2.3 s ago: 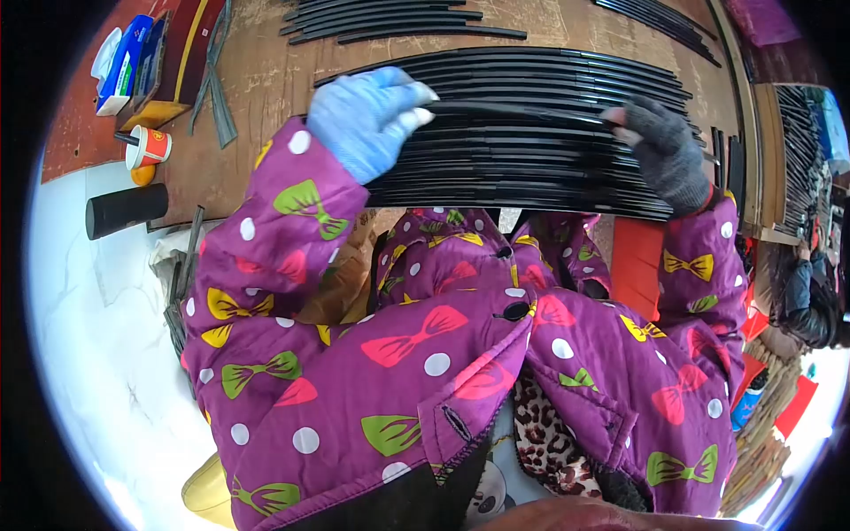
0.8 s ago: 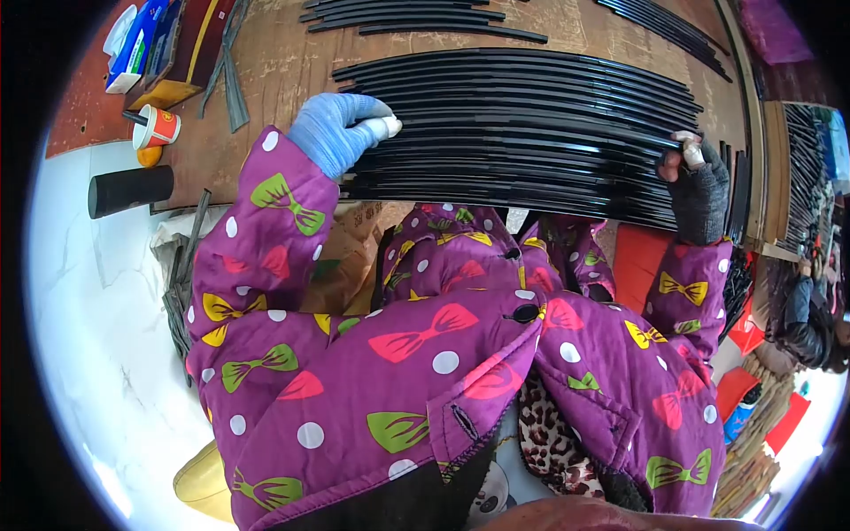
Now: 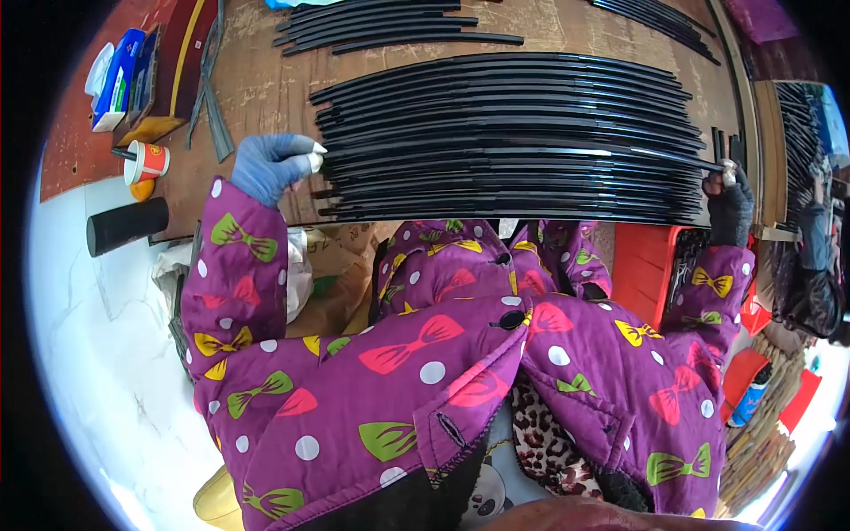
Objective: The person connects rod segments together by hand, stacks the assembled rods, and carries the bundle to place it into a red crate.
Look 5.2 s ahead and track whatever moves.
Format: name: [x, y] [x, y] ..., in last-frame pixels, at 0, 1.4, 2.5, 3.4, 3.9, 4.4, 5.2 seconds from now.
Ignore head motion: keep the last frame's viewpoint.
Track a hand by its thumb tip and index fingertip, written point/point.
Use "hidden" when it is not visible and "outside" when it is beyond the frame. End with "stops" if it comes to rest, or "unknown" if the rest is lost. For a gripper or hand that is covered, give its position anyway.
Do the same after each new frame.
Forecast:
thick black rod segment: [425, 40] [406, 51] [419, 89] [422, 102] [418, 115] [391, 131] [382, 134]
thin black rod segment: hidden [658, 30] [607, 105] [594, 95] [597, 106] [589, 129] [568, 125]
left hand: [316, 162]/[318, 153] [353, 77]/[348, 58] [367, 111]/[365, 92] [377, 121]/[377, 101] [372, 133]/[375, 116] [420, 136]/[427, 116] [350, 144]/[353, 131]
right hand: [729, 172]/[723, 159] [676, 40]/[662, 14] [617, 118]/[607, 97] [643, 88]/[639, 61] [682, 114]/[671, 102] [578, 133]/[567, 121] [673, 135]/[657, 126]

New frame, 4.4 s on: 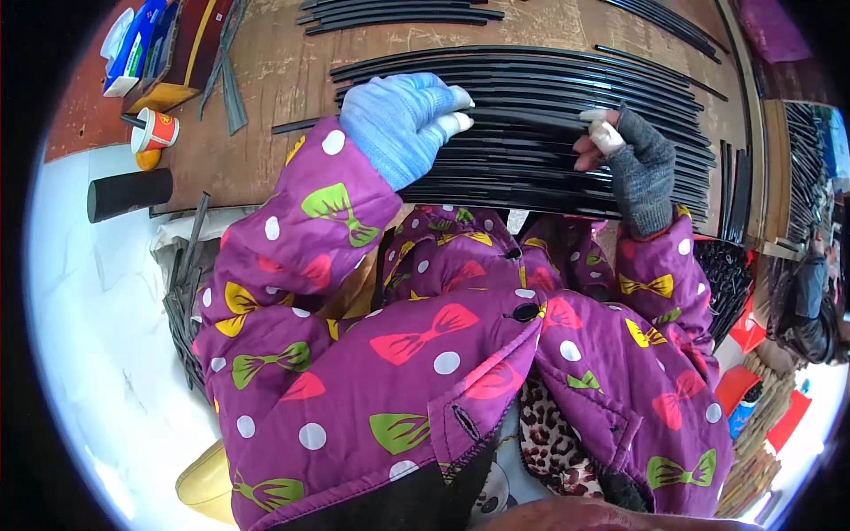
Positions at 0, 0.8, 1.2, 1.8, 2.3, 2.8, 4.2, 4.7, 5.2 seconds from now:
thick black rod segment: [418, 114] [404, 120] [403, 119] [409, 124] [432, 118] [452, 113] hidden hidden hidden
thin black rod segment: [611, 130] [590, 125] [589, 129] [594, 134] [631, 138] [651, 138] hidden hidden hidden
thick black rod segment: hidden hidden hidden hidden hidden hidden [432, 63] [447, 76] [443, 94]
thin black rod segment: [664, 68] [664, 68] [664, 68] [664, 68] [664, 68] [664, 68] [625, 91] [617, 87] [619, 99]
left hand: [449, 121]/[457, 102] [375, 125]/[378, 112] [380, 129]/[384, 111] [394, 133]/[397, 117] [338, 122]/[342, 118] [337, 127]/[336, 117] [397, 78]/[399, 63] [414, 92]/[421, 70] [399, 107]/[401, 87]
right hand: [600, 132]/[590, 121] [686, 145]/[672, 135] unknown

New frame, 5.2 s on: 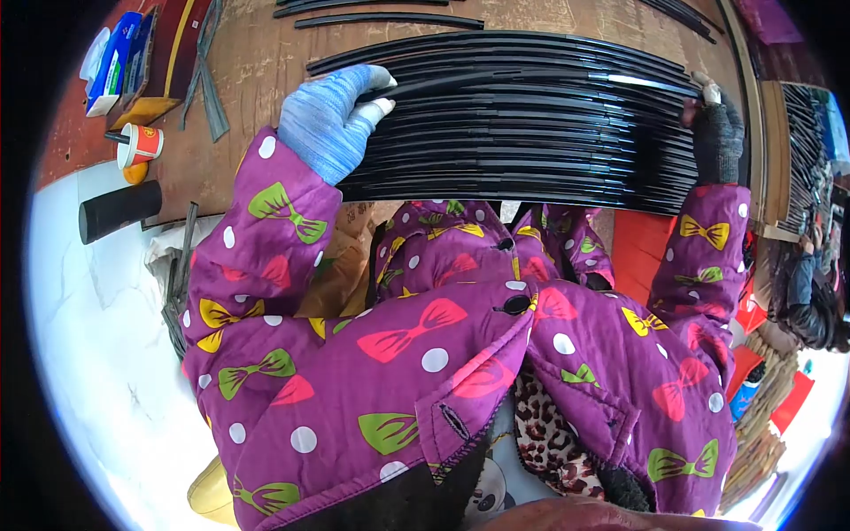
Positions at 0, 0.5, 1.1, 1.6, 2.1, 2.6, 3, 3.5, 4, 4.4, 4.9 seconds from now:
thick black rod segment: [425, 85] [414, 104] [388, 112] [385, 100] [415, 101] [431, 92] hidden hidden hidden hidden hidden
thin black rod segment: [618, 80] [583, 107] [584, 106] [582, 104] [620, 110] [642, 116] hidden hidden hidden hidden hidden
thick black rod segment: [388, 17] [388, 17] [388, 17] [388, 17] [388, 17] [388, 17] [390, 9] [407, 16] [410, 39] [417, 59] [426, 87]
thin black rod segment: hidden hidden hidden hidden hidden hidden hidden [678, 11] [669, 65] [647, 87] [635, 83]
left hand: [379, 103]/[380, 81] [435, 110]/[445, 88] [367, 117]/[364, 108] [363, 109]/[363, 87] [327, 122]/[332, 114] [324, 116]/[323, 108] [358, 26]/outside [359, 30]/[357, 9] [361, 68]/[357, 49] [367, 80]/[368, 62] [381, 105]/[384, 89]
right hand: [711, 88]/[696, 80] [585, 104]/[564, 97] [688, 121]/[669, 111] [684, 129]/[671, 117] [723, 141]/[713, 129] [720, 146]/[719, 146] [695, 23]/[699, 8] [694, 27]/outside [678, 83]/[669, 57] [660, 100]/[643, 70] [732, 95]/[730, 74]

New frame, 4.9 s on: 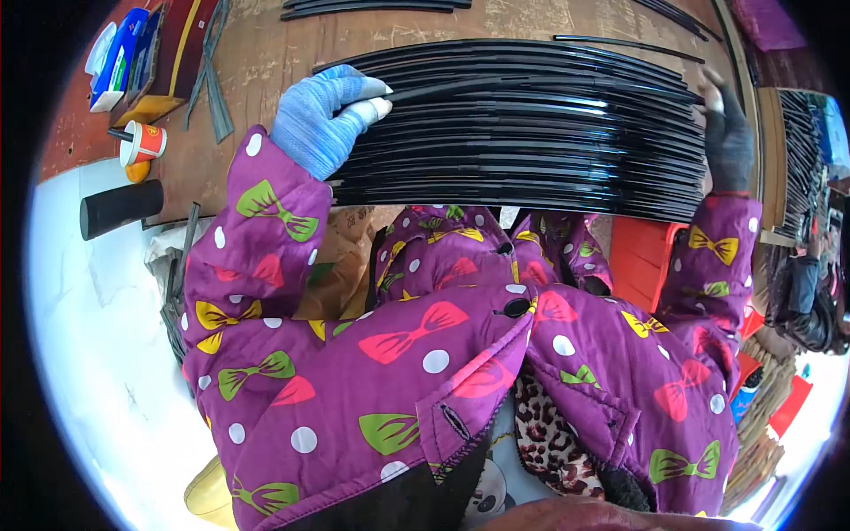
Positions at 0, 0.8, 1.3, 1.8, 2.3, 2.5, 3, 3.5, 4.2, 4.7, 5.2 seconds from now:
thick black rod segment: [425, 90] [403, 109] [383, 110] [404, 106] [490, 103] [487, 100] [415, 101] [415, 101] hidden hidden hidden
thin black rod segment: [618, 88] [592, 105] [579, 111] [589, 112] [683, 133] [678, 129] [603, 94] [603, 94] hidden hidden hidden
thick black rod segment: hidden hidden hidden hidden hidden hidden [369, 9] [369, 11] [366, 36] [396, 64] [398, 79]
thin black rod segment: [631, 44] [631, 44] [631, 44] [631, 44] [631, 44] [631, 44] [631, 44] [630, 45] [621, 80] [601, 83] [597, 103]
left hand: [383, 106]/[386, 91] [376, 120]/[371, 105] [373, 124]/[368, 102] [364, 117]/[369, 112] [311, 125]/[317, 122] [305, 124]/[309, 122] [320, 82]/[317, 73] [349, 39]/[356, 19] [351, 48]/[345, 31] [371, 78]/[372, 62] [372, 91]/[379, 75]
right hand: [710, 93]/[709, 75] [685, 119]/[665, 109] [685, 132]/[668, 122] [669, 129]/[656, 120] [718, 153]/[710, 144] [719, 152]/[713, 151] [694, 99]/[696, 102] [645, 51]/[635, 33] [643, 102]/[636, 82] [625, 102]/[620, 85] [622, 121]/[617, 102]

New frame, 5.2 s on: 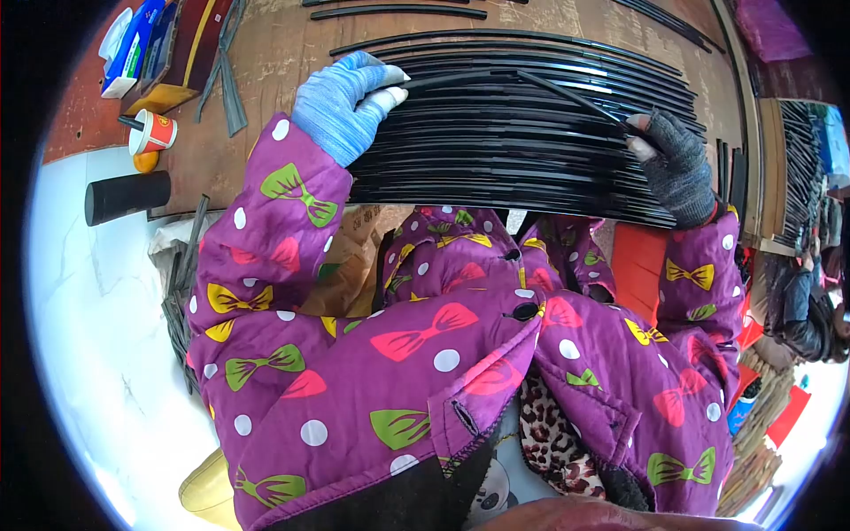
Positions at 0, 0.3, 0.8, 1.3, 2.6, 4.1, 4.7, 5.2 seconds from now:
thick black rod segment: [418, 84] [425, 90] [447, 103] [448, 110] [415, 126] hidden hidden hidden
thin black rod segment: [618, 121] [621, 127] [606, 120] [619, 126] [607, 136] hidden hidden hidden
thick black rod segment: hidden hidden hidden [396, 12] [396, 12] [396, 12] [415, 13] [411, 41]
thin black rod segment: hidden hidden hidden hidden hidden hidden [694, 15] [650, 41]
left hand: [391, 94]/[399, 78] [397, 99]/[403, 84] [440, 111]/[447, 98] [415, 120]/[424, 104] [386, 134]/[383, 122] [354, 69]/[354, 65] [401, 16]/[398, 1] [383, 53]/[383, 34]
right hand: [640, 137]/[636, 119] [636, 142]/[634, 122] [578, 127]/[578, 103] [712, 142]/[699, 130] [701, 153]/[683, 138] [722, 113]/[723, 108] [700, 32]/[692, 8] [661, 49]/[655, 27]

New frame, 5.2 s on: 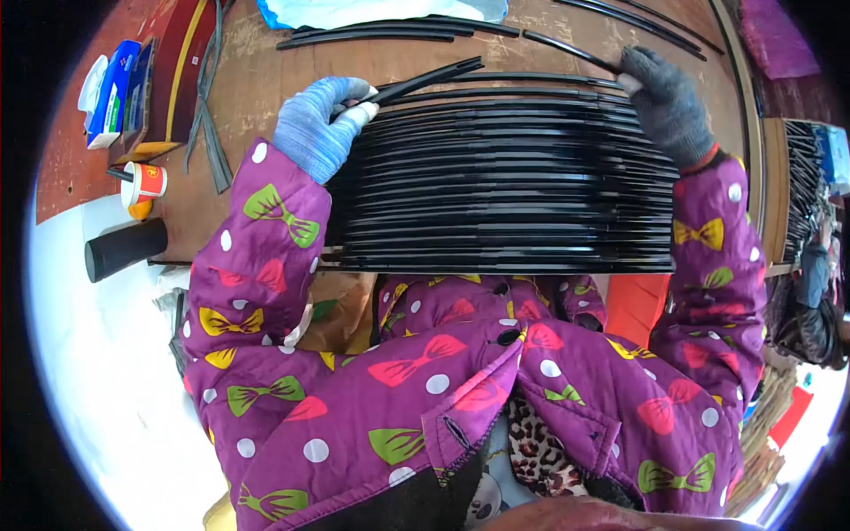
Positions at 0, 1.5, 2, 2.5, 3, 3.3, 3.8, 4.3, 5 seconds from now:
thick black rod segment: [392, 92] [421, 134] [429, 148] [418, 153] [476, 153] [478, 145] [466, 161] [462, 158] [426, 155]
thin black rod segment: [614, 68] [605, 126] [591, 136] [577, 143] [642, 152] [637, 148] [635, 156] [647, 166] [630, 151]
left hand: [367, 109]/[365, 90] [390, 149]/[390, 135] [406, 163]/[409, 146] [398, 164]/[396, 148] [352, 183]/[360, 176] [343, 181]/[353, 172] [318, 188]/[327, 178] [303, 183]/[312, 192] [307, 182]/[316, 177]
right hand: [625, 75]/[617, 53] [692, 119]/[681, 119] [644, 126]/[627, 119] [616, 138]/[598, 135] [652, 150]/[639, 154] [642, 149]/[633, 164] [679, 160]/[668, 162] [704, 163]/[697, 165] [695, 160]/[689, 160]

